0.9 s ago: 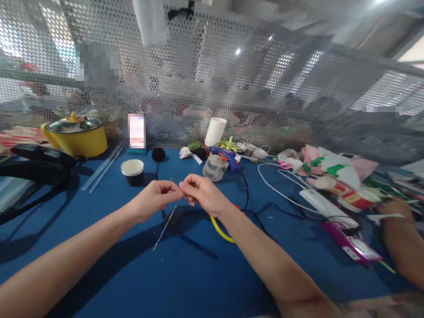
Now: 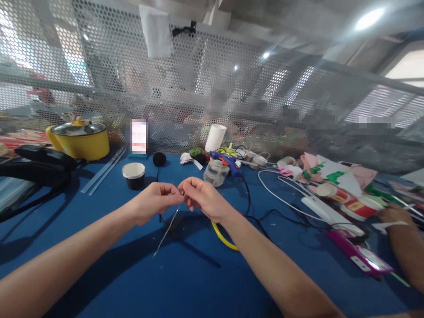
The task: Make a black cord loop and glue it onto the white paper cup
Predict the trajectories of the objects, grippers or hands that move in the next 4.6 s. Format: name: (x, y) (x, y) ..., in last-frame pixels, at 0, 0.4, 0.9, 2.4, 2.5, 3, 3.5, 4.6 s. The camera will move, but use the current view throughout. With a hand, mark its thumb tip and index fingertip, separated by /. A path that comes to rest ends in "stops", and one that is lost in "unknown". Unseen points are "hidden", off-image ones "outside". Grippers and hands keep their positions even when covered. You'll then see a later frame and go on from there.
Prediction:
thin twisted silver wire: (170, 224) (174, 223) (181, 215) (172, 227) (171, 227) (171, 225) (168, 225) (175, 230)
left hand: (187, 196)/(178, 203) (184, 192)/(177, 198) (183, 187)/(177, 193) (187, 199)/(177, 195) (187, 197)/(178, 197) (184, 185)/(182, 194) (187, 203)/(183, 205) (190, 202)/(183, 206)
right hand: (182, 184)/(181, 190) (184, 179)/(181, 192) (181, 185)/(179, 188) (182, 189)/(190, 197) stops

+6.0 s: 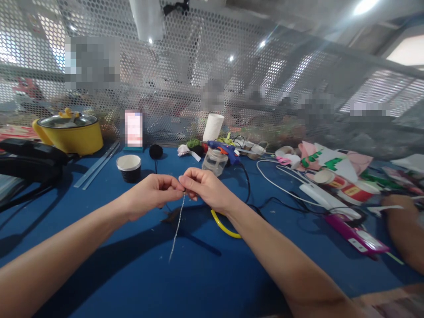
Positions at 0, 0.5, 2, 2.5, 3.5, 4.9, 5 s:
thin twisted silver wire: (178, 225) (176, 220) (171, 223) (175, 223) (170, 212) (171, 224) (170, 226)
black cord strand: (183, 190) (183, 187) (181, 186) (180, 188) (180, 187) (175, 193) (174, 197)
left hand: (187, 193)/(182, 197) (188, 189)/(179, 196) (184, 194)/(179, 197) (185, 194)/(179, 198) (181, 188)/(179, 193) (182, 197)/(173, 202) (181, 199)/(171, 204)
right hand: (179, 178)/(185, 187) (184, 170)/(181, 183) (178, 177)/(185, 186) (176, 178)/(184, 187) (177, 179)/(184, 187) (172, 180)/(174, 190) (171, 187)/(173, 192)

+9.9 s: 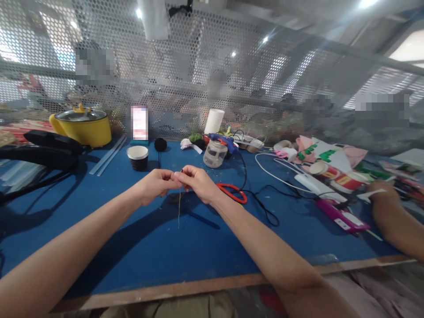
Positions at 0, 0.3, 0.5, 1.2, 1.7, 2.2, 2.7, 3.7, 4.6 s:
thin twisted silver wire: (180, 202) (182, 203) (176, 204) (175, 205) (175, 204) (172, 205) (176, 193) (175, 203) (169, 202)
black cord strand: (181, 179) (182, 180) (181, 181) (178, 181) (179, 181) (179, 181) (175, 171) (180, 181) (180, 181)
left hand: (183, 184)/(178, 185) (185, 184)/(176, 185) (184, 185)/(177, 185) (182, 185)/(174, 187) (181, 185)/(177, 186) (182, 183)/(176, 188) (180, 173)/(173, 178) (186, 183)/(177, 187) (181, 183)/(177, 187)

